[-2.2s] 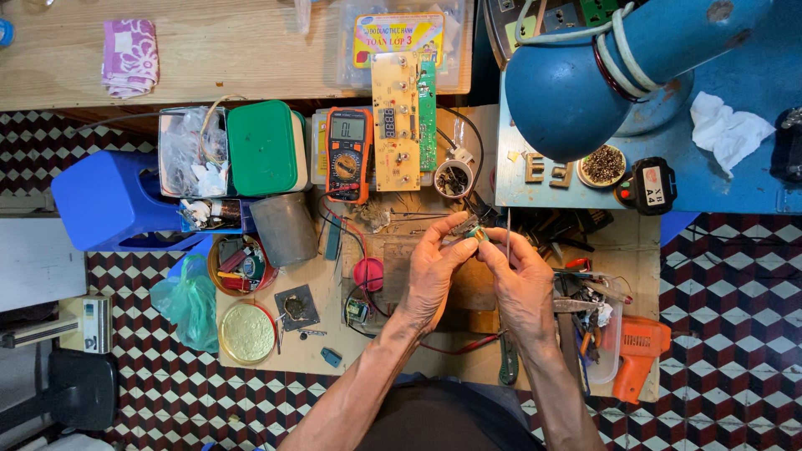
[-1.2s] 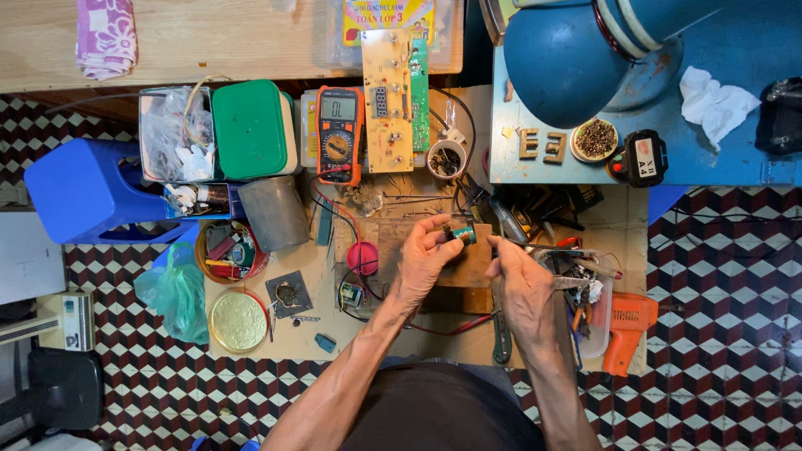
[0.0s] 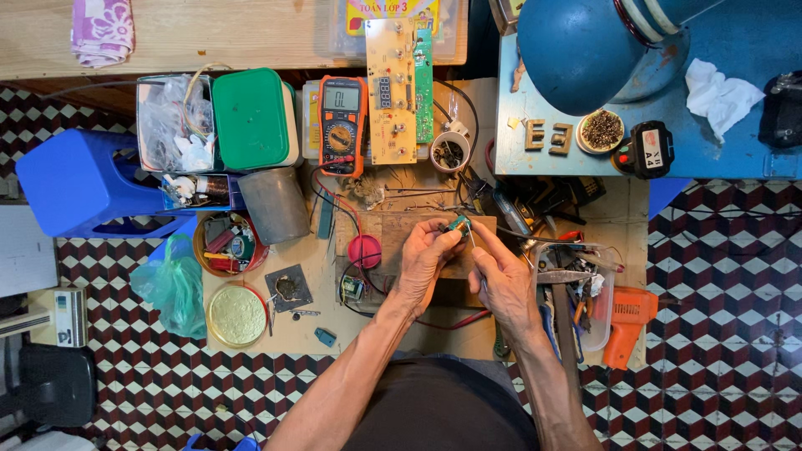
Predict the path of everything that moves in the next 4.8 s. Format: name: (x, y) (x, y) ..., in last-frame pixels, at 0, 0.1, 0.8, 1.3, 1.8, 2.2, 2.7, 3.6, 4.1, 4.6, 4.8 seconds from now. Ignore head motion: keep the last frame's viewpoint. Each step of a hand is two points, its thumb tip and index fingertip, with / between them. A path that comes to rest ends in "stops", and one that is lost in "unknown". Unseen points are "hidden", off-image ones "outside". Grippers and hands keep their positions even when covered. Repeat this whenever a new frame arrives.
thin metal pick tool: (476, 251) (477, 251) (480, 248) (472, 250) (471, 251) (462, 254) (463, 254) (459, 271) (469, 260) (481, 248) (480, 247)
left hand: (453, 234)/(444, 223) (454, 235)/(445, 222) (460, 233)/(447, 213) (458, 237)/(448, 211) (461, 244)/(451, 220) (430, 203)/(454, 203) (426, 218)/(461, 214) (424, 221)/(459, 225) (435, 220)/(466, 219) (459, 219)/(474, 219) (454, 219)/(470, 218)
right hand: (477, 251)/(473, 224) (476, 251)/(472, 224) (482, 252)/(481, 227) (474, 254)/(470, 234) (471, 251)/(470, 231) (462, 262)/(462, 234) (464, 261)/(463, 233) (461, 264)/(458, 247) (469, 259)/(466, 240) (480, 253)/(485, 243) (478, 255)/(488, 225)

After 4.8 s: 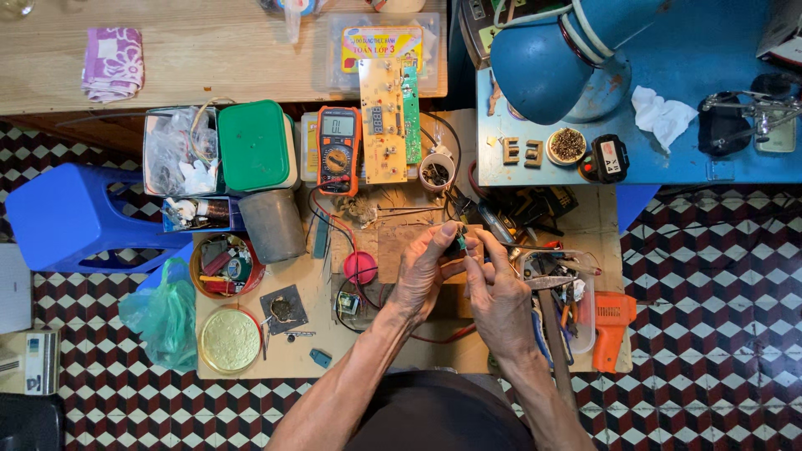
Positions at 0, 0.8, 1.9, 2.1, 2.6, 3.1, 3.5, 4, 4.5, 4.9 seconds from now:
small transformer with teal tape: (459, 239) (444, 263) (443, 252) (443, 253) (445, 251) (453, 258) (457, 258) (462, 256) (451, 254) (451, 257)
thin metal pick tool: (469, 257) (469, 273) (465, 271) (466, 273) (479, 257) (474, 251) (483, 258) (492, 246) (489, 246) (484, 256)
left hand: (444, 230)/(458, 231) (453, 242)/(452, 267) (448, 268)/(445, 238) (444, 269)/(444, 241) (446, 267)/(446, 239) (457, 273)/(453, 247) (461, 271)/(458, 241) (466, 269)/(457, 242) (454, 268)/(448, 243) (454, 272)/(453, 245)
right hand: (468, 264)/(475, 236) (472, 277)/(458, 264) (467, 272)/(458, 257) (468, 275)/(456, 264) (478, 259)/(465, 260) (467, 258)/(465, 258) (471, 254)/(469, 256) (477, 251)/(470, 259) (471, 248)/(466, 253) (456, 261)/(463, 260)

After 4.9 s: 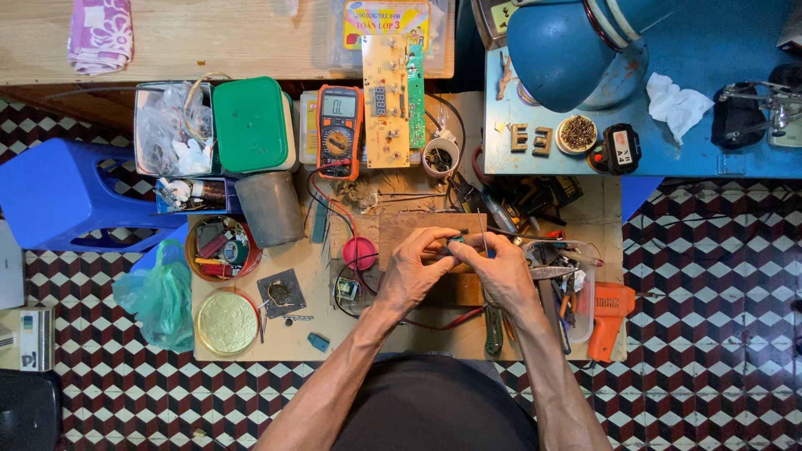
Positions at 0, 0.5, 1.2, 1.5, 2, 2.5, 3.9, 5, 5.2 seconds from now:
small transformer with teal tape: (452, 244) (455, 244) (453, 236) (457, 245) (453, 240) (456, 241) (436, 222) (438, 225) (444, 228)
thin metal pick tool: (485, 244) (484, 236) (482, 238) (492, 234) (495, 225) (499, 227) (481, 213) (464, 247) (457, 252)
left hand: (455, 260)/(455, 233) (459, 256)/(453, 232) (455, 249)/(448, 229) (447, 253)/(450, 228) (434, 245)/(450, 226) (439, 238)/(449, 226) (419, 217)/(429, 208) (416, 210)/(434, 219) (423, 211)/(440, 220)
right hand: (457, 248)/(464, 247) (468, 238)/(466, 244) (468, 241)/(465, 242) (465, 234)/(463, 243) (475, 227)/(468, 232) (478, 224)/(472, 232) (482, 228)/(471, 223) (467, 254)/(465, 233) (459, 256)/(463, 225)

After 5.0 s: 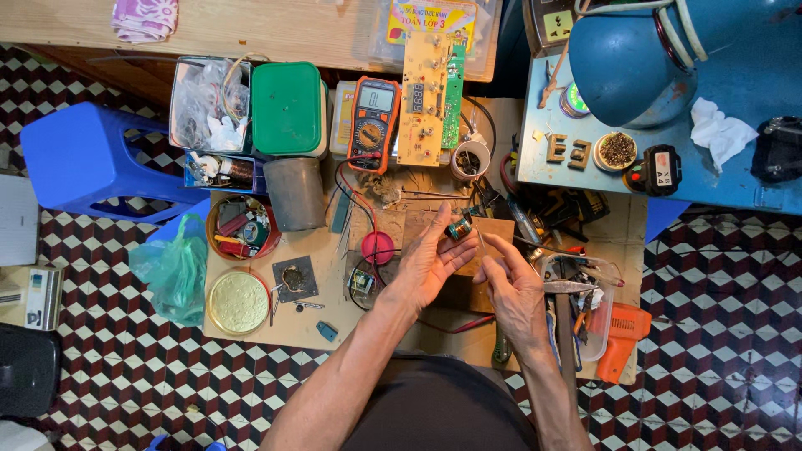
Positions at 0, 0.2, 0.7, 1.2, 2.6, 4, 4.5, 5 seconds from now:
small transformer with teal tape: (460, 228) (465, 232) (468, 234) (462, 234) (464, 232) (467, 236) (465, 242) (461, 253)
left hand: (440, 211)/(455, 221) (447, 213)/(461, 223) (448, 218)/(463, 219) (442, 221)/(456, 229) (445, 227)/(451, 230) (455, 235)/(456, 231) (457, 244)/(462, 236) (452, 232)/(458, 244)
right hand: (486, 261)/(486, 239) (479, 262)/(484, 231) (479, 262)/(483, 234) (477, 263)/(475, 240) (472, 257)/(471, 240) (474, 258)/(485, 229) (485, 251)/(486, 235) (470, 262)/(470, 249)

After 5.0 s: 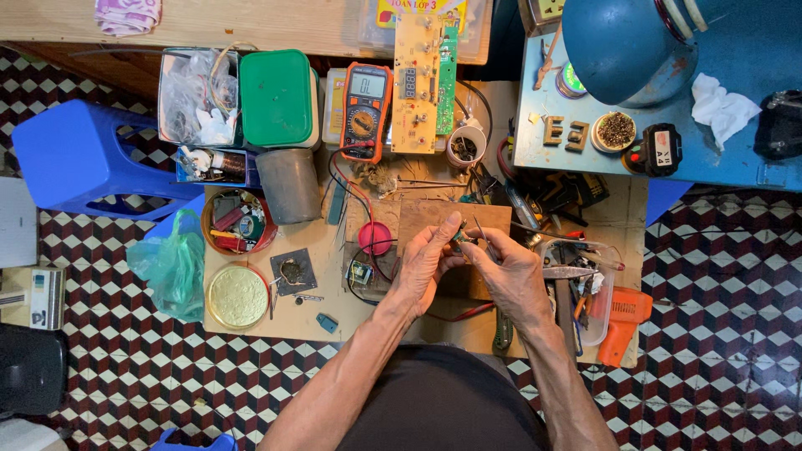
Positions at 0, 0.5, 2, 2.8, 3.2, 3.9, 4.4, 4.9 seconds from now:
small transformer with teal tape: (459, 241) (456, 247) (444, 223) (457, 211) (475, 206) (481, 197) (477, 202) (474, 203)
thin metal pick tool: (482, 234) (472, 245) (503, 196) (496, 224) (491, 227) (494, 216) stops
left hand: (449, 220)/(456, 232) (449, 223)/(456, 239) (425, 212)/(453, 220) (443, 205)/(458, 214) (461, 202)/(472, 205) (466, 192)/(478, 196) (466, 191)/(477, 196) (467, 193)/(477, 205)
right hand: (467, 250)/(468, 237) (470, 250)/(474, 244) (487, 206)/(477, 205) (497, 233)/(493, 209) (497, 228)/(498, 202) (497, 219)/(496, 195) stops

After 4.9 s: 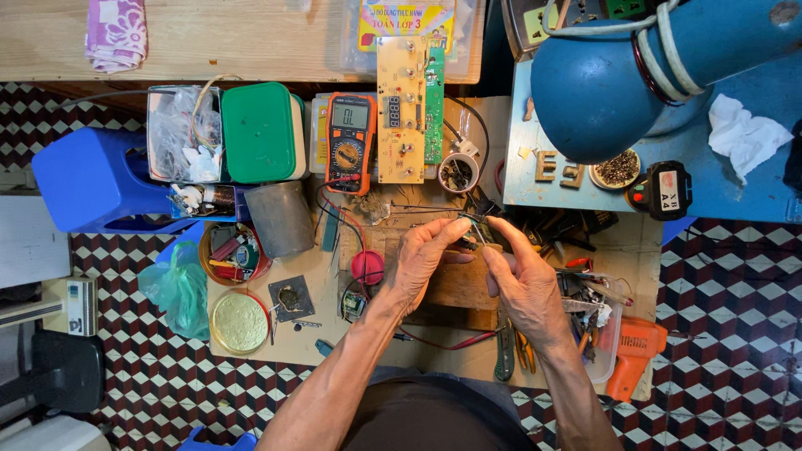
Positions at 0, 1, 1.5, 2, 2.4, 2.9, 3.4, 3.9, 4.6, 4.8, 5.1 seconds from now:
small transformer with teal tape: (469, 232) (462, 228) (452, 228) (455, 230) (456, 233) (454, 236) (453, 234) (450, 235) (444, 237) stops
thin metal pick tool: (484, 246) (480, 254) (471, 251) (472, 252) (473, 255) (473, 255) (471, 256) (469, 254) (465, 256) stops
left hand: (460, 223)/(473, 231) (445, 216)/(476, 230) (432, 220)/(459, 225) (435, 226)/(452, 223) (441, 227)/(457, 214) (439, 229)/(458, 219) (435, 224)/(454, 218) (430, 224)/(444, 222) (423, 223)/(442, 231) (420, 221)/(439, 233) (422, 225)/(442, 223)
right hand: (487, 253)/(491, 221) (485, 261)/(488, 223) (475, 257)/(477, 219) (476, 259)/(478, 223) (477, 261)/(477, 229) (475, 257)/(472, 231) (473, 259)/(471, 234) (470, 257)/(467, 235) (468, 256)/(462, 239) stops

